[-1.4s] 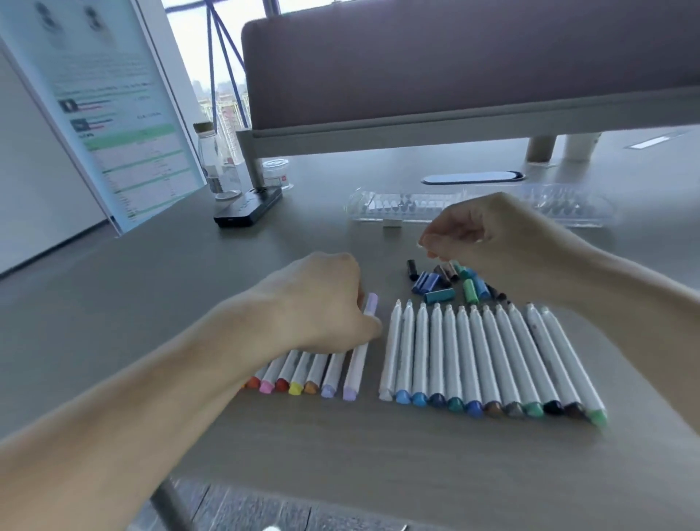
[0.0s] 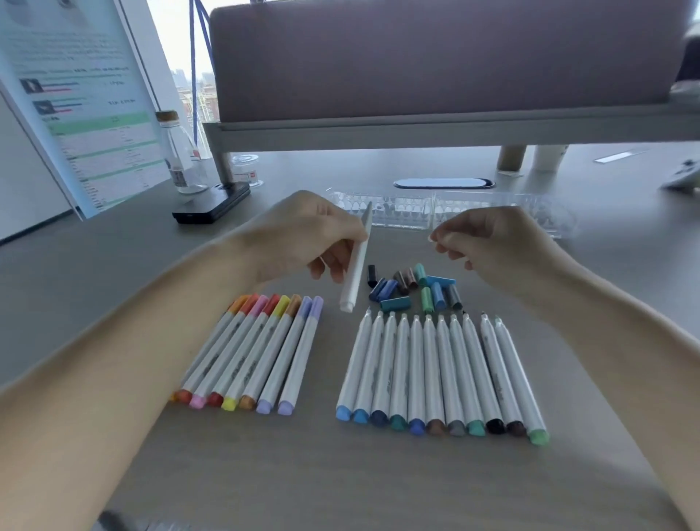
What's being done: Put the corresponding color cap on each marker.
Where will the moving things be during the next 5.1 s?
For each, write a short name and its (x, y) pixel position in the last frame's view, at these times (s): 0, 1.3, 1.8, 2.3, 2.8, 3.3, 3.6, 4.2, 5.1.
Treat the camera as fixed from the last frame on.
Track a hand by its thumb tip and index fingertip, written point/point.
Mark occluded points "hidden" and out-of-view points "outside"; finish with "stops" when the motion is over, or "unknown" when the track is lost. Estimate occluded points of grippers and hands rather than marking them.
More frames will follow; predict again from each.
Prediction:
white marker: (357, 258) (337, 197) (313, 186) (307, 192) (342, 215) (361, 250) (364, 254) (361, 252) (335, 310)
white cap: (352, 225) (352, 225) (352, 225) (349, 229) (421, 234) (429, 250) (422, 257) (418, 256) (365, 276)
left hand: (361, 230)/(360, 261) (337, 194)/(340, 192) (316, 185)/(320, 182) (307, 189)/(313, 185) (342, 218)/(350, 215) (361, 255)/(374, 248) (369, 259)/(381, 253) (375, 259)/(388, 259) (367, 284)/(338, 301)
right hand: (442, 236)/(431, 243) (462, 224)/(439, 245) (373, 225)/(373, 225) (356, 228)/(354, 229) (419, 242)/(419, 239) (436, 254)/(435, 252) (426, 261)/(425, 258) (421, 264)/(419, 259) (444, 225)/(434, 232)

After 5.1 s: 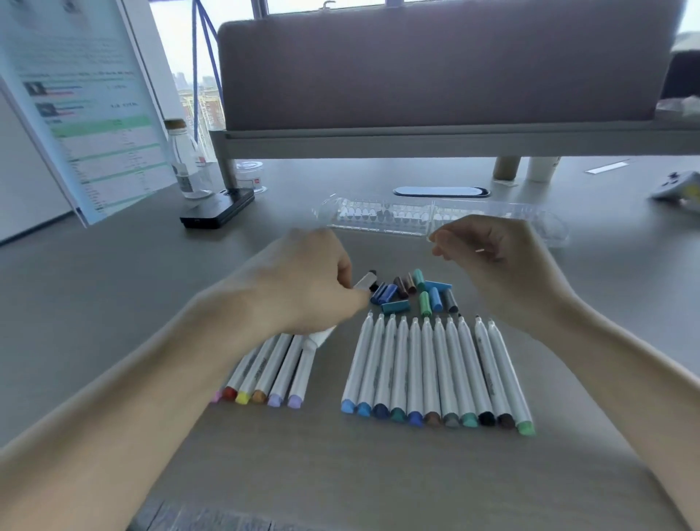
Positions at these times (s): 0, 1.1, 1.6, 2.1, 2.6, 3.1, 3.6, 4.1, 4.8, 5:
white marker: (337, 313) (318, 364) stops
white cap: (365, 281) hidden hidden (334, 309) stops
light blue marker: (359, 363) (359, 363) (346, 357) (363, 277) (360, 273) (362, 279) (365, 275) (349, 251) (354, 265) (356, 267)
light blue cap: (435, 299) (435, 299) (435, 299) (435, 299) (436, 297) (435, 286) (436, 259) (427, 250) (419, 268) (420, 267)
left hand: (367, 289)/(340, 305) (371, 319)/(342, 337) (363, 320)/(324, 333) (363, 248)/(366, 271) (365, 250)/(364, 268) (367, 256)/(366, 273) (367, 257)/(367, 270) (364, 254)/(373, 247) (380, 268)/(388, 263) (382, 271)/(388, 266)
right hand: (440, 235)/(430, 241) (434, 242)/(426, 256) (442, 259)/(434, 262) (440, 279)/(436, 278) (430, 308)/(427, 289) (431, 271)/(433, 287) (437, 242)/(431, 262) (426, 262)/(422, 251) (409, 278)/(404, 269) (409, 277)/(403, 265)

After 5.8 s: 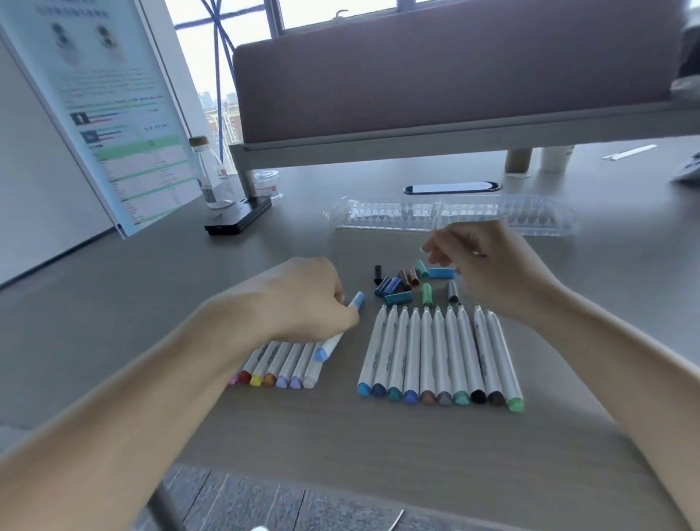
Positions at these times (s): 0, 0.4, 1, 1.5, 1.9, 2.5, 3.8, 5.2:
light blue marker: (339, 328) (337, 344) stops
cyan blue marker: (373, 350) (373, 350) (362, 351) (368, 260) (346, 244) (342, 251) (349, 293) (347, 343)
cyan blue cap: (441, 273) (441, 273) (441, 273) (434, 273) (420, 248) (405, 249) (390, 263) hidden
left hand: (347, 310)/(316, 317) (349, 318)/(319, 328) (380, 328)/(352, 340) (366, 243)/(364, 269) (351, 243)/(352, 248) (349, 254)/(357, 246) (385, 266)/(362, 284) (387, 322)/(361, 333)
right hand: (441, 236)/(424, 250) (442, 249)/(431, 253) (450, 263)/(441, 263) (440, 269)/(441, 275) (425, 251)/(423, 249) (411, 253)/(404, 247) (404, 248)/(394, 240) (427, 276)/(395, 279)

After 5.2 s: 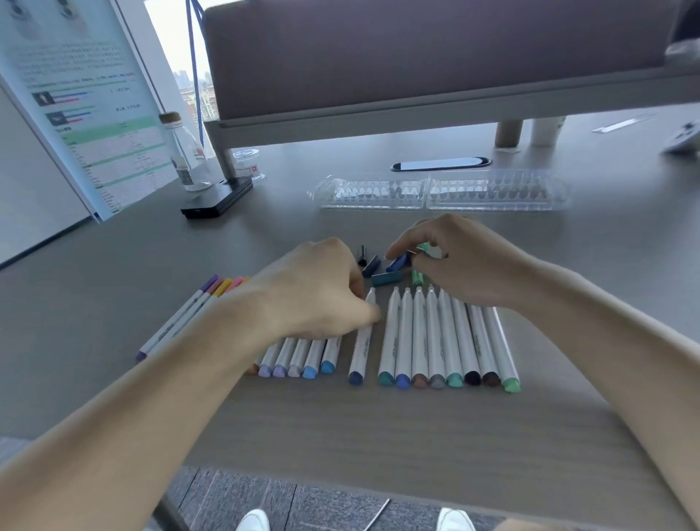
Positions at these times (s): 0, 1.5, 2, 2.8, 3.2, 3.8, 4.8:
navy marker: (363, 337) (325, 213) (328, 211) (332, 235) (341, 238) (346, 241) (342, 331)
royal blue cap: (397, 263) (397, 262) (409, 216) (407, 227) (408, 231) (404, 229) hidden
left hand: (376, 303)/(349, 316) (327, 190)/(337, 210) (328, 191)/(345, 205) (369, 236)/(375, 227) (372, 240)/(378, 232) (367, 241)/(377, 233) (394, 291)/(364, 309)
right hand: (418, 254)/(384, 259) (397, 262)/(386, 260) (413, 217)/(405, 208) (420, 229)/(414, 218) (414, 242)/(408, 224) (411, 235)/(406, 217) (428, 209)/(421, 218)

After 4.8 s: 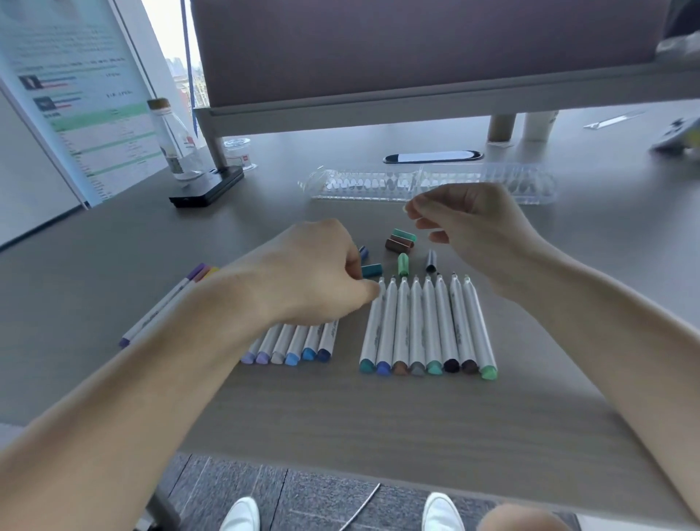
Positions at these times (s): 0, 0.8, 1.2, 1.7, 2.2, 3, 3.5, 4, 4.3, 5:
teal marker: (373, 325) (320, 237) (310, 210) (315, 204) (310, 227) (317, 234) (343, 307) (346, 314) (341, 318) (341, 318)
teal cap: (372, 270) (372, 270) (358, 278) (381, 228) (389, 221) (379, 232) (374, 280) (354, 272) stops
royal blue marker: (387, 326) (387, 326) (387, 326) (387, 326) (387, 326) (387, 326) (387, 326) (387, 326) (387, 326) (330, 217)
left hand: (378, 281)/(348, 298) (329, 217)/(316, 244) (311, 197)/(318, 215) (321, 207)/(328, 210) (321, 229)/(330, 225) (334, 233)/(341, 230) (371, 286)/(332, 294) (370, 287)/(338, 293) (396, 287)/(365, 302) (340, 190)/(327, 227)
right hand: (414, 200)/(406, 208) (371, 263)/(368, 263) (357, 271)/(364, 270) (383, 231)/(385, 230) (393, 226)/(383, 221) (377, 234)/(367, 228) (415, 181)/(397, 201) (433, 202)/(409, 220) (428, 200)/(408, 222) (450, 182)/(420, 212)

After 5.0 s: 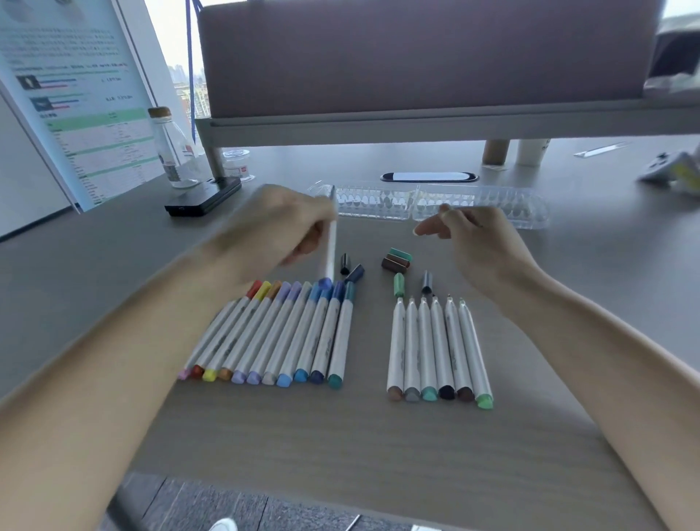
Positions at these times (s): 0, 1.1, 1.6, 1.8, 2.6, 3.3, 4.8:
navy marker: (328, 333) (328, 333) (328, 333) (328, 333) (328, 333) (328, 333) (327, 257)
royal blue cap: (338, 291) (338, 291) (338, 291) (338, 291) (338, 291) hidden (373, 244)
royal blue marker: (328, 237) (322, 197) (323, 196) (328, 200) (325, 203) (362, 322) (370, 338)
left hand: (339, 210)/(325, 246) (321, 194)/(327, 194) (322, 193)/(327, 191) (329, 196)/(332, 195) (329, 198)/(329, 200) (386, 314)/(358, 305) (357, 252)/(356, 257)
right hand: (447, 205)/(417, 233) (494, 185)/(439, 227) (480, 188)/(432, 232) (476, 190)/(430, 235) (365, 251)/(351, 255) (401, 245)/(392, 253) (372, 248)/(367, 249)

